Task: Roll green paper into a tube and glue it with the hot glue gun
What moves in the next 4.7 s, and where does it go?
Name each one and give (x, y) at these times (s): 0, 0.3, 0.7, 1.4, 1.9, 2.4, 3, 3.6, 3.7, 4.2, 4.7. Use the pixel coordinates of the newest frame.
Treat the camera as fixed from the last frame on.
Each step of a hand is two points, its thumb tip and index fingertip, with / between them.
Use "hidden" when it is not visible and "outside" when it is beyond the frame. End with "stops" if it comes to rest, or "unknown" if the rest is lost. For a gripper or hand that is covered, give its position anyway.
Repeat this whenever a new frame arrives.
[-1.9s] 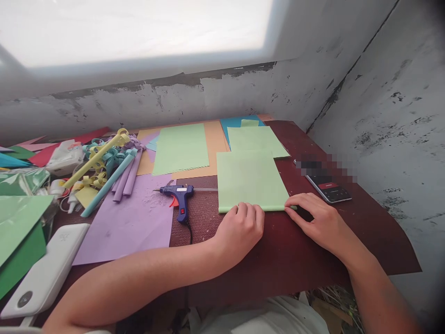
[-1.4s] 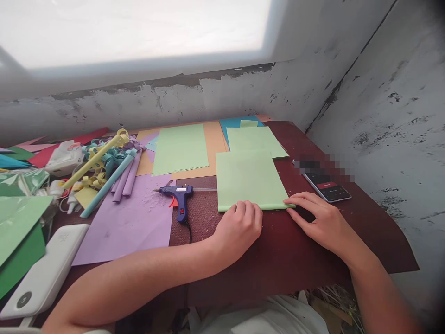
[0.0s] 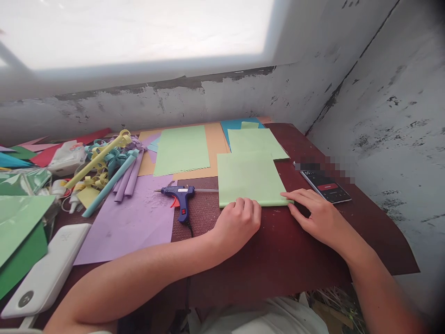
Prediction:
light green paper sheet: (250, 180) (249, 180) (248, 178) (248, 175) (247, 175) (248, 181) (254, 195) (253, 194) stops
left hand: (242, 212)/(247, 212) (240, 210)/(245, 211) (241, 208)/(245, 206) (239, 203)/(244, 200) (236, 201)/(242, 201) (240, 212)/(245, 213) (252, 228)/(255, 213) (248, 225)/(248, 226) (248, 224)/(250, 223) (247, 222)/(249, 218) (247, 218)/(247, 217)
right hand: (291, 204)/(281, 197) (289, 204)/(281, 200) (283, 201)/(275, 199) (282, 196)/(274, 195) (281, 193)/(273, 192) (285, 200)/(278, 200) (296, 215)/(286, 211) (293, 211)/(290, 207) (293, 210)/(290, 207) (292, 212)/(289, 211) (290, 207)/(281, 206)

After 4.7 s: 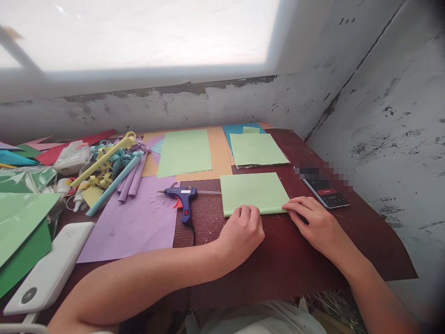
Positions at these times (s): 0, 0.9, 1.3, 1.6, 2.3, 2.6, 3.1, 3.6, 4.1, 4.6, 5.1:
light green paper sheet: (254, 194) (252, 191) (252, 189) (252, 188) (252, 185) (252, 188) (260, 207) (259, 205) (259, 203) (258, 200) (258, 199)
left hand: (249, 220)/(249, 219) (245, 213)/(247, 209) (241, 210)/(246, 208) (237, 209)/(243, 211) (235, 204)/(241, 206) (237, 206)/(243, 207) (249, 228)/(251, 225) (254, 226)/(255, 214) (250, 221)/(250, 217) (247, 215)/(251, 205) (244, 211)/(249, 204)
right hand: (291, 210)/(282, 209) (288, 207)/(277, 202) (286, 204)/(276, 197) (287, 203)/(276, 197) (285, 196)/(277, 194) (287, 197)/(279, 194) (300, 220)/(290, 216) (298, 218)/(288, 210) (295, 211)/(285, 204) (297, 208)/(285, 200) (302, 205)/(292, 187)

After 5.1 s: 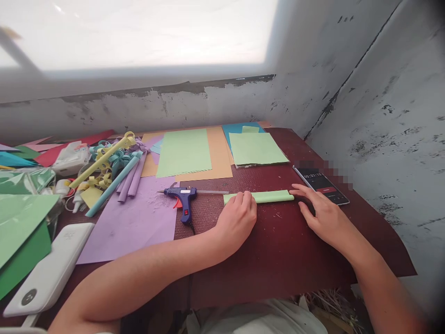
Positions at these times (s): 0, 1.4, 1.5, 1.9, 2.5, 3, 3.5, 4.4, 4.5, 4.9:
light green paper sheet: (258, 198) (269, 191) (278, 195) (293, 202) (285, 209) (269, 207) (260, 209) (261, 213) (261, 214) (263, 206)
left hand: (244, 210)/(248, 203) (243, 198)/(254, 196) (250, 205)/(265, 195) (279, 219)/(283, 209) (277, 224)/(275, 221) (248, 211)/(253, 213) (244, 212)/(248, 214) (249, 224)/(254, 223) (249, 223)/(254, 223) (250, 210)/(254, 211)
right hand: (301, 203)/(292, 186) (304, 188)/(297, 185) (318, 185)/(309, 181) (338, 184)/(345, 172) (315, 196)/(312, 186) (309, 208)/(303, 204) (284, 210)/(274, 206) (284, 211)/(276, 212) (283, 211)/(277, 212) (284, 208)/(277, 208)

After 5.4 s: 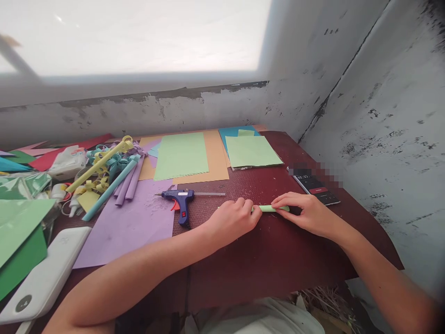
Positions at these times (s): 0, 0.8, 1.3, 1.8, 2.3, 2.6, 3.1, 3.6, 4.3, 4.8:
light green paper sheet: (259, 209) (258, 214) (261, 215) (260, 218) (256, 219) (256, 219) (256, 218) (257, 218) (252, 220) (245, 222)
left hand: (244, 214)/(250, 213) (249, 218)/(252, 218) (246, 222)/(250, 223) (241, 232)/(249, 231) (252, 235)/(256, 219) (252, 232)/(254, 218) (249, 230)/(251, 220) (251, 230)/(252, 220) (250, 233)/(251, 225) (251, 237)/(257, 234)
right hand: (280, 210)/(273, 210) (282, 215)/(275, 216) (286, 217)/(276, 220) (287, 221)/(275, 220) (286, 222)/(275, 221) (286, 221)/(274, 219) (289, 220)/(281, 214) (288, 220)/(282, 217) (226, 206)/(229, 211) (173, 218)/(188, 217)

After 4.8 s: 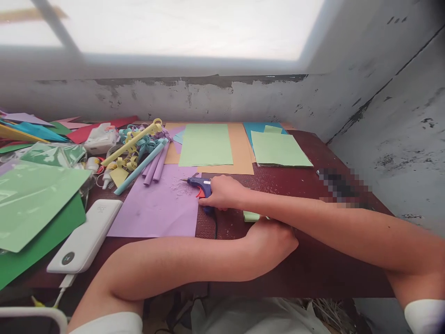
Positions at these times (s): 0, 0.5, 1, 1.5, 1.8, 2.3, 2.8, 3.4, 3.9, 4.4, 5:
light green paper sheet: (273, 217) (273, 218) (273, 217) (278, 215) (284, 216) (286, 216) (284, 216) (283, 215) (282, 215) (277, 215) (277, 215)
blue hot glue gun: (204, 185) (203, 182) (209, 171) (265, 163) (288, 172) (283, 173) (285, 174) (329, 185) (292, 192) (271, 198) (271, 199)
left hand: (277, 233)/(281, 231) (275, 238)/(277, 236) (275, 236)/(277, 233) (280, 237)/(278, 229) (284, 238)/(281, 225) (303, 260)/(303, 239) (261, 224)/(261, 223) (268, 226)/(265, 216) (273, 232)/(270, 214) stops
right hand: (200, 203)/(214, 204) (206, 197)/(217, 200) (212, 185)/(221, 188) (254, 178)/(262, 184) (279, 179)/(280, 189) (276, 180)/(275, 191) (278, 182)/(276, 191) (321, 193)/(318, 198) (287, 206)/(292, 215) (269, 213)/(270, 217) (270, 214)/(270, 218)

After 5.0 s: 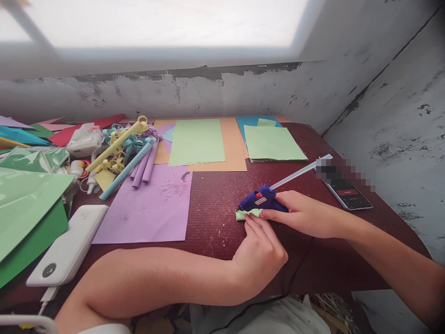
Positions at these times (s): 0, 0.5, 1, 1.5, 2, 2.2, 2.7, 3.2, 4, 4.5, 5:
blue hot glue gun: (262, 199) (263, 199) (263, 199) (266, 199) (264, 201) (261, 201) (266, 197) (275, 187) (270, 195) (267, 200) (267, 200)
right hand: (260, 216)/(261, 219) (262, 217)/(259, 219) (260, 214)/(252, 218) (263, 215)/(261, 221) (261, 217)/(254, 217) (258, 217)/(256, 220) (261, 215)/(267, 221) (270, 205)/(267, 203) unknown

